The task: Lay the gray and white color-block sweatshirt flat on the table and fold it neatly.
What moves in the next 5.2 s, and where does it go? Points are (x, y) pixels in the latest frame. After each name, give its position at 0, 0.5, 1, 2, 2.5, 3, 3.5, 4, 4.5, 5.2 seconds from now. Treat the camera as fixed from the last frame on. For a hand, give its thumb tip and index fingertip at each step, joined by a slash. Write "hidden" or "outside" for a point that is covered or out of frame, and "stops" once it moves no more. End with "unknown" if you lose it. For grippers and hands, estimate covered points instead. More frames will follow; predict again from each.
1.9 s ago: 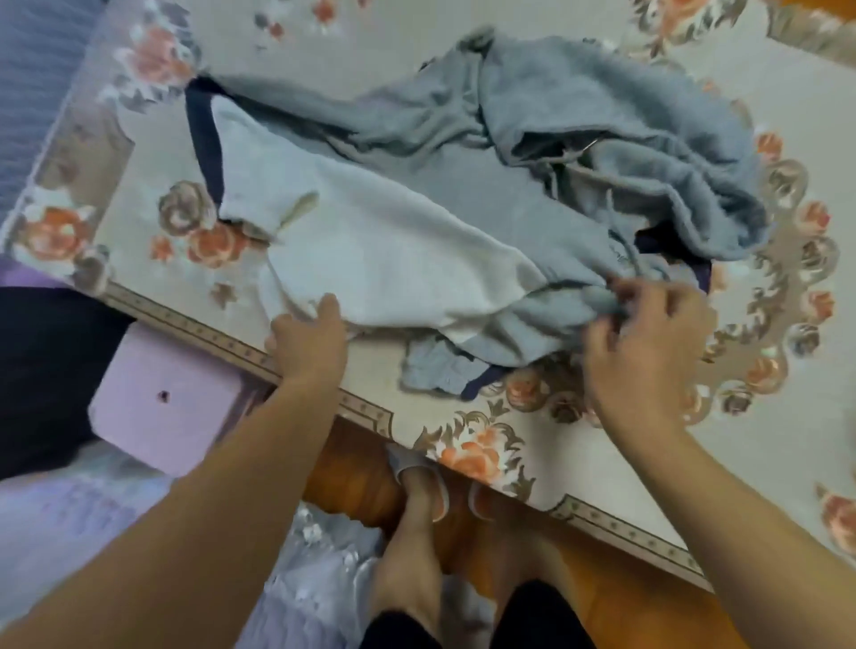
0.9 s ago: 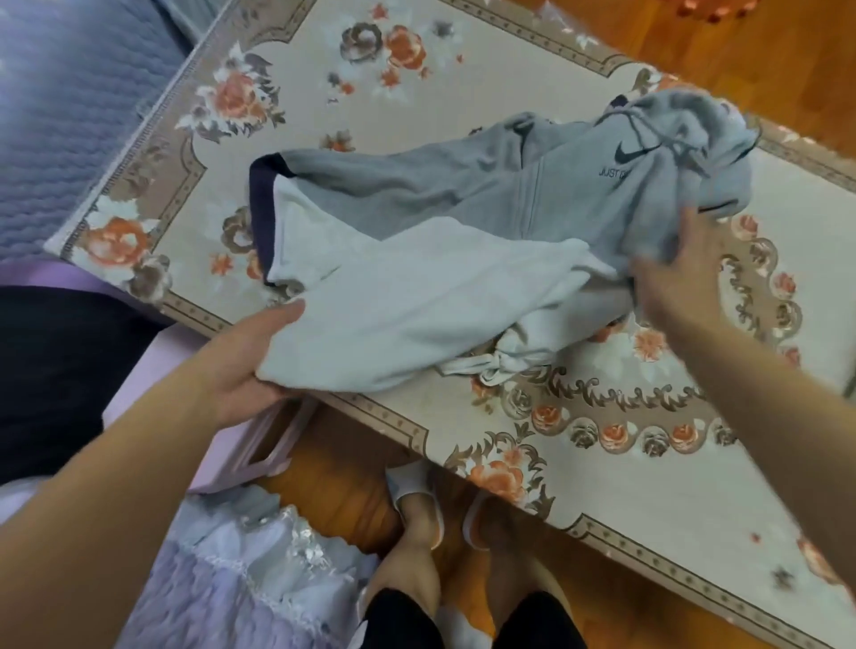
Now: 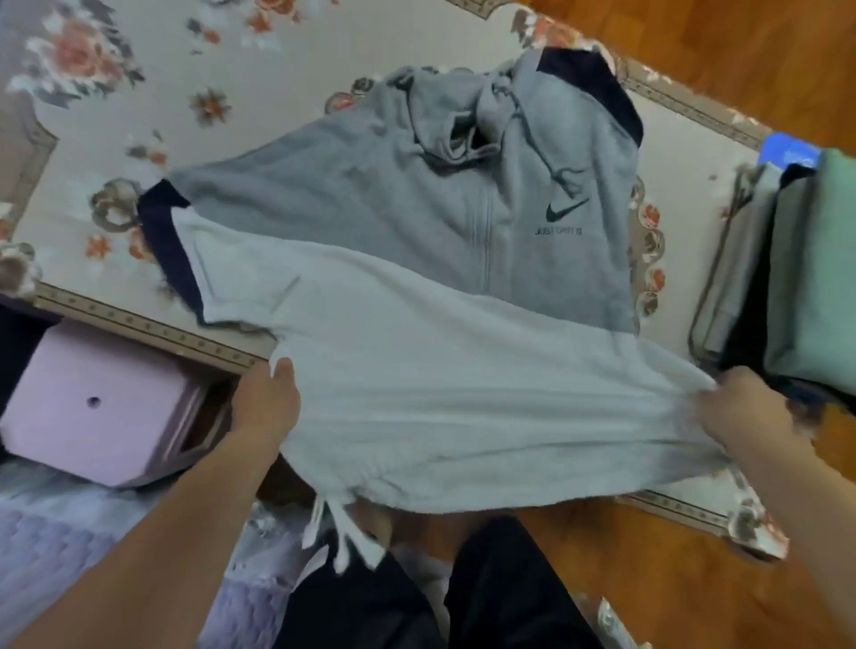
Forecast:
gray and white color-block hooded sweatshirt: (448, 294) (470, 306) (484, 287) (469, 280) (480, 262) (484, 270) (487, 289) (492, 282) (526, 268) (533, 267)
left hand: (285, 357)/(263, 364) (341, 466)/(309, 472) (455, 132)/(430, 104) (475, 81)/(489, 53) (484, 49)/(462, 6) (484, 47)/(463, 8) (519, 196)/(525, 160) (546, 200)/(525, 164) stops
right hand: (710, 409)/(725, 403) (669, 420)/(671, 420) (587, 101)/(628, 59) (631, 155)/(630, 154) (606, 195)/(626, 193) (727, 191)/(746, 176) (736, 249)/(753, 263) (667, 238)/(673, 245) outside (818, 264)/(837, 210)

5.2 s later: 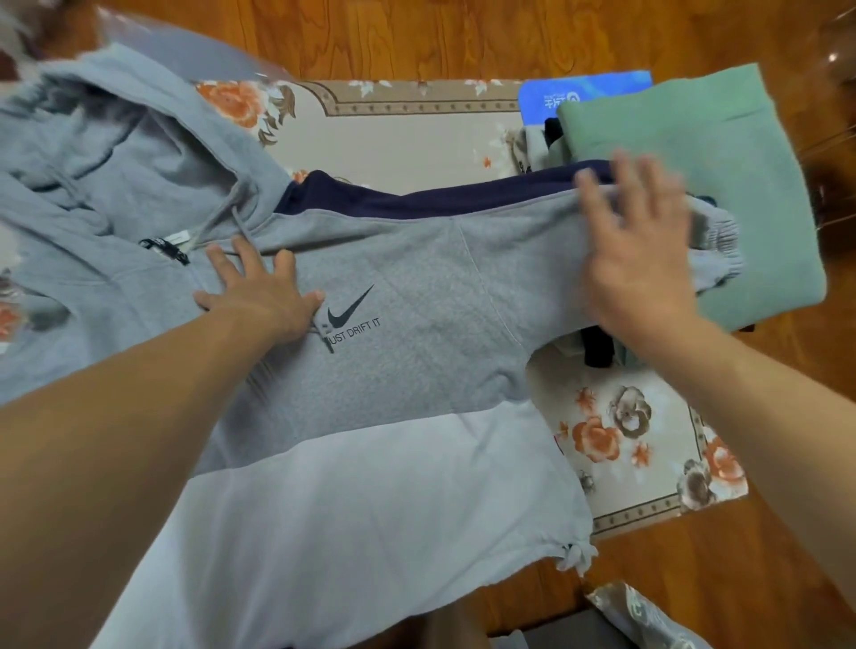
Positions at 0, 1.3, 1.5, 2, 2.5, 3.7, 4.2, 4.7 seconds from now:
gray and white color-block hooded sweatshirt: (301, 422) (261, 446) (250, 457) (115, 545) (232, 444) (238, 448) (167, 411) (170, 401)
left hand: (321, 288)/(284, 253) outside outside outside outside outside (6, 156)/outside (168, 284)/(134, 231)
right hand: (606, 245)/(595, 176) (74, 550)/(28, 522) (55, 576)/(26, 529) outside (28, 481)/(41, 421) (209, 251)/(214, 206) (245, 160)/(264, 117) (282, 258)/(277, 209)

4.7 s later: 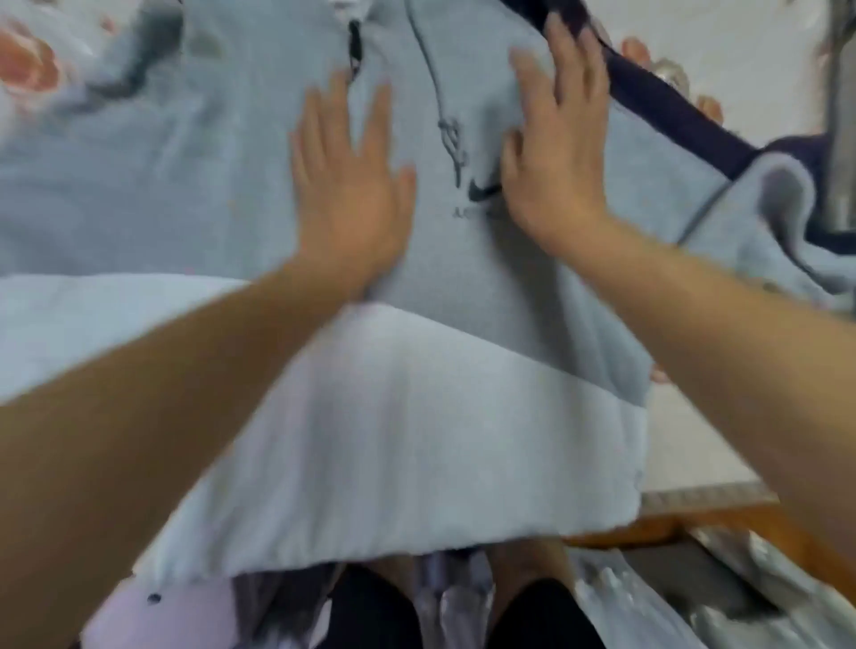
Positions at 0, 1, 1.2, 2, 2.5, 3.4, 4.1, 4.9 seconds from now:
gray and white color-block hooded sweatshirt: (381, 294) (403, 302) (391, 303) (386, 294) (380, 307) (397, 326) (390, 319) (380, 314)
left hand: (393, 154)/(357, 80) (607, 510)/(613, 446) (582, 499)/(569, 438) (192, 594)/(175, 579) (147, 553)/(122, 565) outside outside (210, 183)/(234, 214)
right hand: (536, 124)/(534, 54) outside (824, 354)/outside (649, 533)/(664, 512) (648, 490)/(668, 467) outside outside (467, 107)/(459, 157)

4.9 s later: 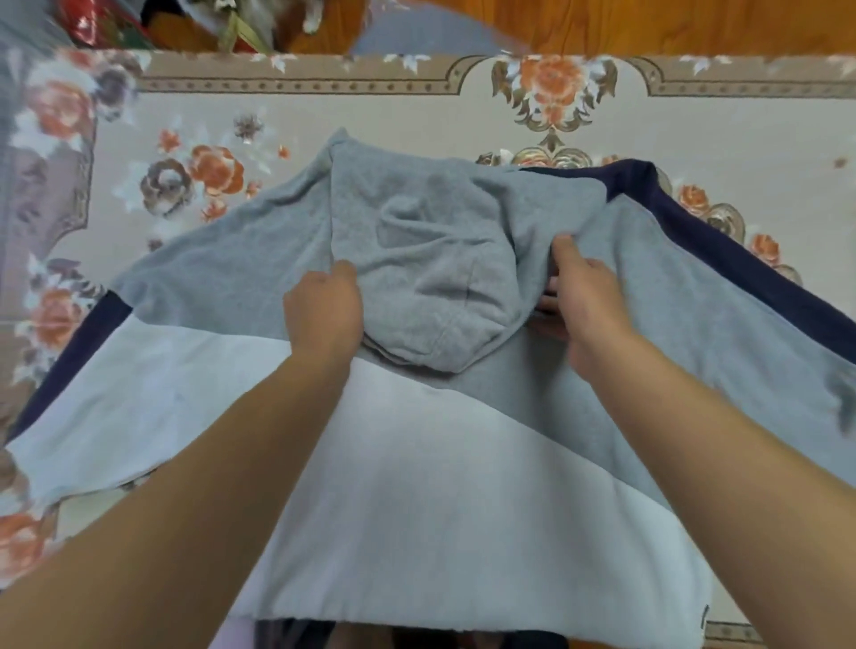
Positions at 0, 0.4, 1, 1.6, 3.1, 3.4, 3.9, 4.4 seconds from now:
gray and white color-block hooded sweatshirt: (448, 388) (449, 385) (453, 383) (456, 388) (457, 397) (457, 391) (444, 384) (411, 387)
left hand: (338, 272)/(347, 294) (412, 297)/(408, 302) (374, 296)/(396, 313) (388, 342)/(391, 361) (470, 301)/(453, 250) (354, 175)/(338, 193) (438, 275)/(434, 221) (359, 320)/(356, 277)
right hand: (548, 236)/(535, 269) (532, 257)/(528, 256) (561, 283)/(560, 289) (588, 320)/(594, 322) (483, 276)/(510, 224) (582, 216)/(588, 228) (473, 232)/(495, 181) (453, 287)/(470, 247)

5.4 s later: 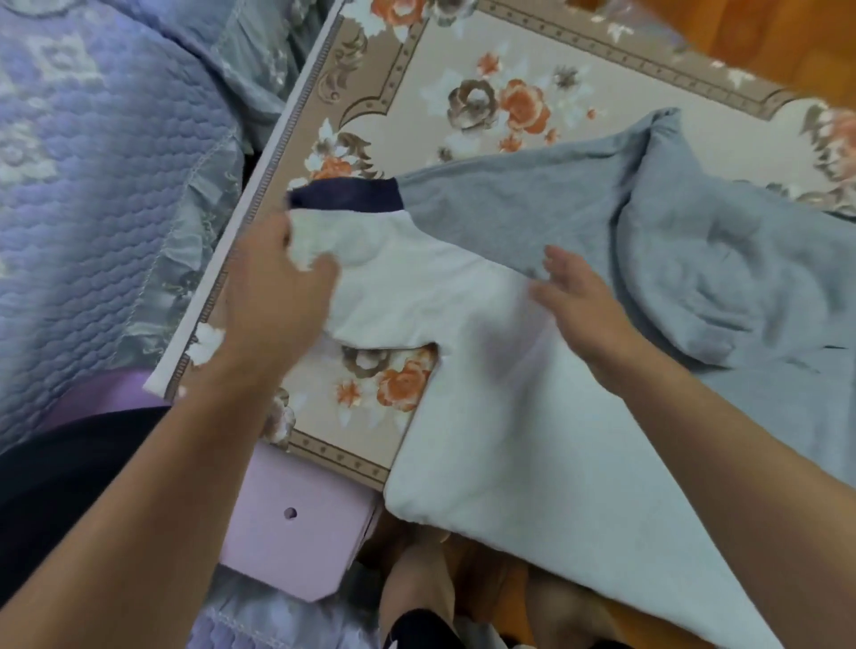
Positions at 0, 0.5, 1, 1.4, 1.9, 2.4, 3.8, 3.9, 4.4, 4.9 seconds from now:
gray and white color-block hooded sweatshirt: (675, 381) (674, 373) (685, 369) (670, 371) (696, 380) (742, 395) (684, 387) (672, 380) (682, 398) (633, 380)
left hand: (323, 251)/(317, 224) (494, 275)/(505, 256) (533, 236)/(542, 189) (570, 332)/(576, 283) (672, 449)/(689, 405) outside (765, 491)/(776, 438) (736, 484)/(748, 428) (474, 511)/(431, 474) (443, 451)/(398, 444)
right hand: (528, 287)/(538, 251) (592, 360)/(594, 358) (642, 358)/(653, 366) (589, 385)/(608, 347) (837, 485)/(846, 461) outside (814, 481)/(825, 429) (798, 483)/(806, 431) outside (802, 342)/(809, 304)

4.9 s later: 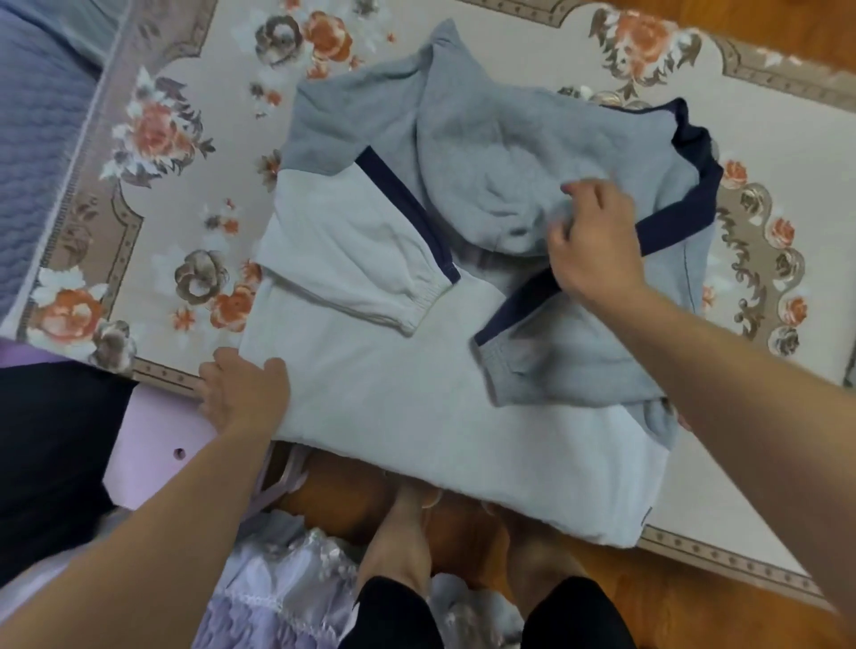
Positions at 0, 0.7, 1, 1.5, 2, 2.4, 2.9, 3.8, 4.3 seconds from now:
gray and white color-block hooded sweatshirt: (475, 294) (502, 290) (557, 262) (569, 264) (569, 270) (550, 263) (555, 287) (543, 285) (548, 311)
left hand: (269, 362)/(232, 361) (272, 232)/(264, 228) (457, 107)/(438, 66) (393, 439)/(331, 420) (390, 482)/(388, 475) (281, 415)/(266, 422) (362, 411)/(358, 423) (299, 402)/(282, 411) (325, 499)/(314, 473)
right hand: (559, 220)/(571, 187) (631, 141)/(644, 114) (793, 224)/(831, 219) (743, 418)/(769, 436) (765, 393)/(757, 382) (673, 457)/(677, 453) (725, 432)/(733, 439) (683, 481)/(695, 483) (705, 487)/(736, 467)

